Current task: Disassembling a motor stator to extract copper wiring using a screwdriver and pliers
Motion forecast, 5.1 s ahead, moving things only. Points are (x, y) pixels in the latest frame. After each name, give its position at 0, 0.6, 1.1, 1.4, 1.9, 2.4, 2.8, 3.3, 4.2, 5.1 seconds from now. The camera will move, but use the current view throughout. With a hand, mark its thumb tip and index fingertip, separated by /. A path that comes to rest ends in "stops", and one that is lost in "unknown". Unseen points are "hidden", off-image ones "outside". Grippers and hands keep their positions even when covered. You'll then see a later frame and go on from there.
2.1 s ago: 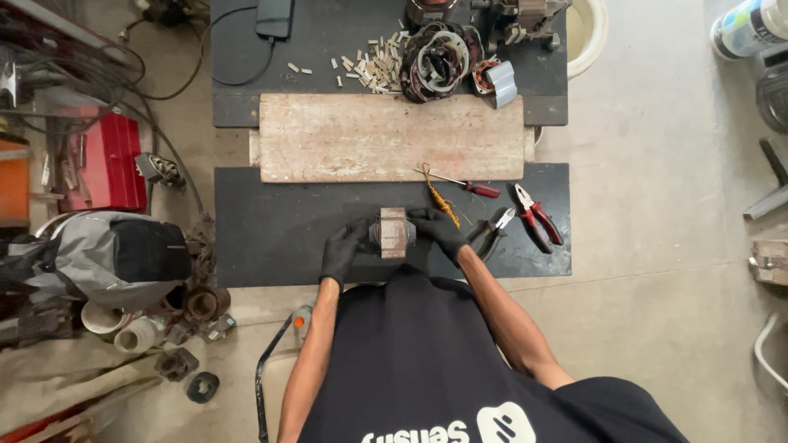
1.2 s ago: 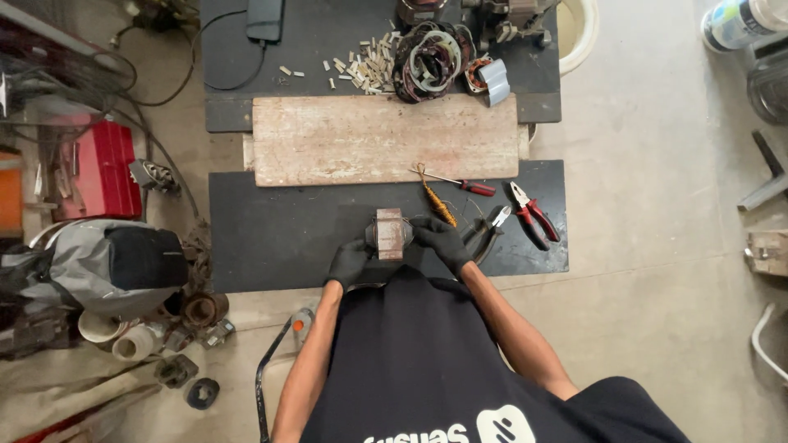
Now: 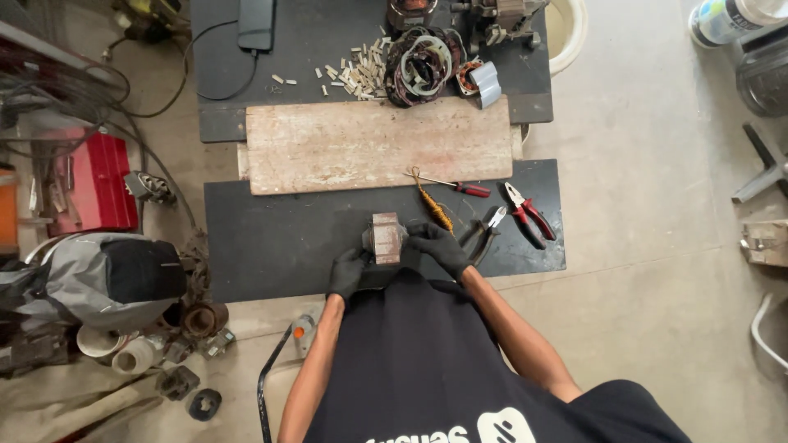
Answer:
left hand: (370, 254)/(369, 247) (366, 230)/(363, 224) (365, 248)/(362, 242) (368, 259)/(369, 249) (356, 228)/(360, 227) (368, 254)/(368, 251) (361, 252)/(364, 246) (363, 233)/(360, 225) (355, 234)/(358, 233) (364, 259)/(366, 253)
right hand: (408, 239)/(408, 231) (393, 225)/(394, 219) (405, 226)/(404, 223) (405, 235)/(405, 227) (392, 224)/(394, 219) (403, 231)/(403, 223) (407, 230)/(409, 226) (390, 225)/(392, 221) (405, 226)/(402, 219) (407, 235)/(407, 227)

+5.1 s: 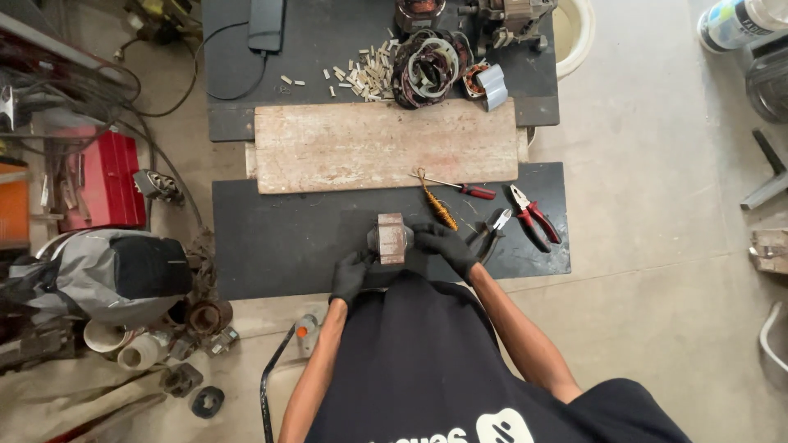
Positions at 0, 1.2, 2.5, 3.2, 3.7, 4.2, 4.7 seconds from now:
left hand: (370, 258)/(372, 252) (361, 237)/(358, 236) (367, 237)/(366, 229) (372, 258)/(373, 249) (368, 230)/(368, 226) (370, 250)/(369, 244) (363, 241)/(363, 237)
right hand: (413, 236)/(414, 227) (411, 224)/(408, 218) (406, 227)/(408, 222) (408, 236)/(407, 228) (401, 225)/(402, 219) (414, 231)/(413, 224) (410, 224)/(412, 219)

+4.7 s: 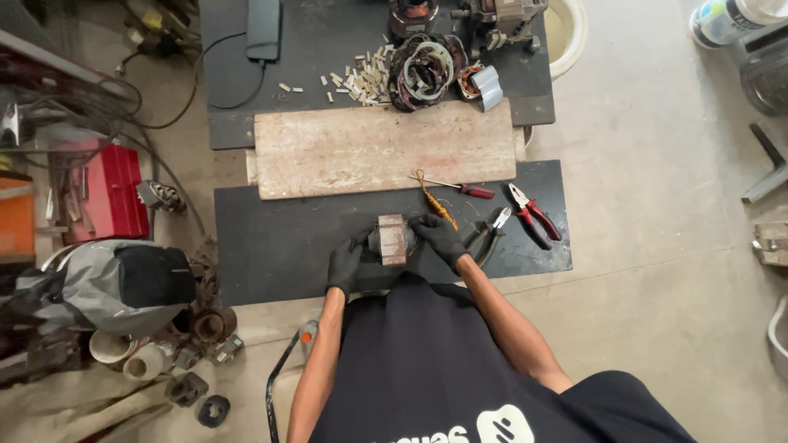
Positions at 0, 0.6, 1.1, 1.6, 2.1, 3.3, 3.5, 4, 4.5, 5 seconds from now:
left hand: (364, 243)/(363, 239) (374, 233)/(370, 228) (377, 256)/(376, 250) (358, 240)/(360, 234) (378, 235)/(373, 228) (379, 253)/(380, 250) (384, 251)/(381, 249) (387, 253)/(382, 240) (373, 252)/(372, 242) (375, 250)/(376, 241)
right hand: (410, 225)/(411, 220) (401, 221)/(402, 216) (414, 239)/(414, 229) (407, 225)/(404, 220) (401, 222)/(401, 217) (402, 243)/(402, 216) (403, 241)/(407, 222) (409, 236)/(409, 225) (432, 225)/(435, 215) (413, 235)/(414, 228)

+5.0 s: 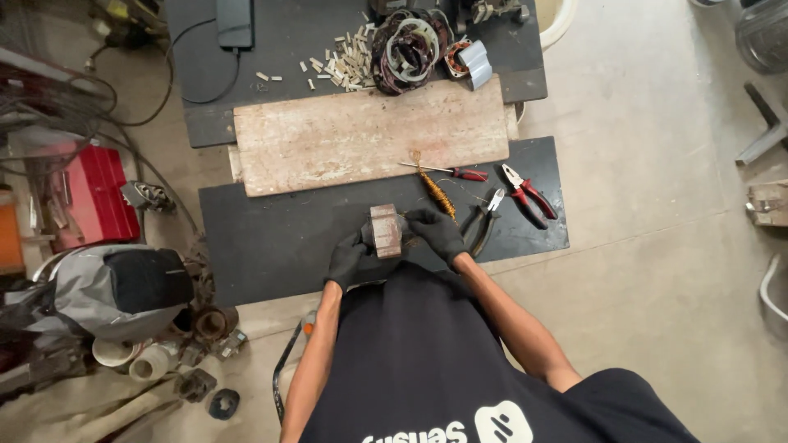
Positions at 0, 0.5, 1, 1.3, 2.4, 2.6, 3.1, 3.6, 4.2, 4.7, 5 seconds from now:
left hand: (367, 243)/(368, 233) (367, 229)/(362, 220) (366, 250)/(364, 247) (364, 251)/(366, 247) (365, 251)/(366, 248) (365, 252)/(366, 246) (366, 229)/(359, 223) (364, 252)/(365, 244) (367, 230)/(363, 231) (359, 238)/(354, 244) (355, 237)/(355, 242)
right hand: (404, 226)/(405, 218) (391, 216)/(390, 209) (401, 234)/(401, 227) (404, 226)/(405, 223) (399, 232)/(401, 225) (403, 226)/(403, 219) (388, 215)/(388, 213) (399, 229)/(402, 221) (394, 218)/(395, 212) (404, 216)/(400, 211) (407, 221)/(406, 218)

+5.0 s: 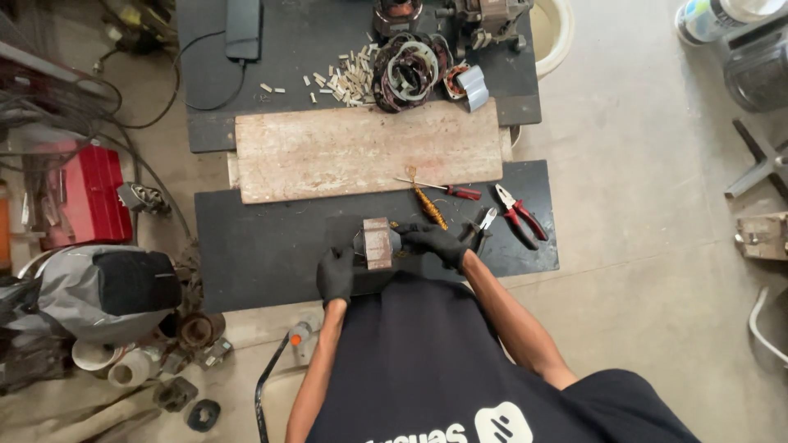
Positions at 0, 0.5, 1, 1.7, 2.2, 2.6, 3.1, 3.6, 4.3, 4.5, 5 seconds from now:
black-handled cutting pliers: (479, 230) (479, 230) (479, 230) (479, 230) (479, 230) (476, 231) (488, 244) (401, 208) (366, 187) stops
left hand: (349, 246)/(348, 252) (362, 259)/(362, 253) (356, 250)/(357, 246) (367, 226)/(362, 231) (332, 217)/(334, 227) (348, 222)/(350, 229) (358, 226)/(358, 231) (350, 229)/(349, 231) (347, 227)/(346, 226) (342, 221)/(346, 222) (336, 226)/(337, 227)
right hand: (401, 234)/(400, 231) (396, 240)/(401, 235) (403, 227)/(399, 220) (399, 227)/(398, 217) (480, 227)/(492, 235) (463, 242)/(472, 248) (482, 262)/(487, 247) (419, 209)/(416, 209) (363, 198)/(365, 184) (375, 203)/(375, 184) (370, 200)/(374, 187)

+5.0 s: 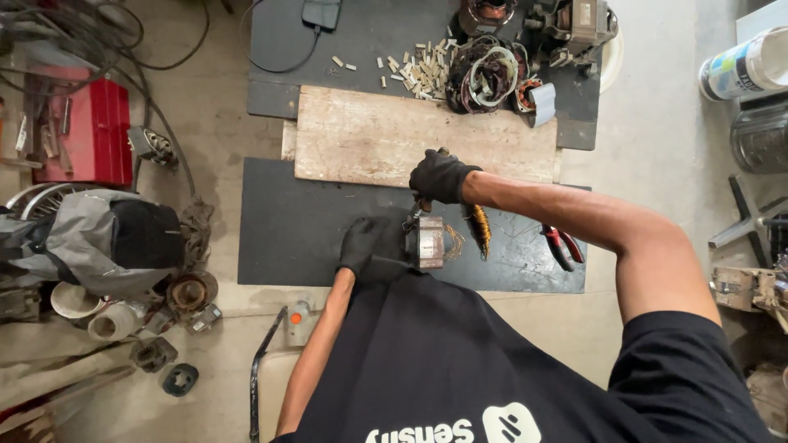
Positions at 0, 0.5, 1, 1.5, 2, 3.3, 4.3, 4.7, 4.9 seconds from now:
black-handled cutting pliers: (426, 192) (432, 202) (436, 208) (438, 206) (438, 232) (432, 236) (443, 245) (452, 244) (459, 246)
left hand: (390, 221)/(387, 222) (406, 230)/(403, 231) (406, 227)/(402, 228) (405, 226)/(402, 230) (402, 229)/(402, 230) (405, 229)/(404, 231) (431, 225)/(438, 209) (416, 238)/(418, 256) (433, 239)/(434, 257)
right hand: (421, 200)/(426, 187) (423, 198)/(434, 190) (433, 213)/(435, 205) (447, 224)/(441, 218) (444, 238)/(443, 244) (458, 257)/(430, 245) (459, 249)/(453, 273) (449, 251)/(454, 282) (455, 244)/(465, 268)

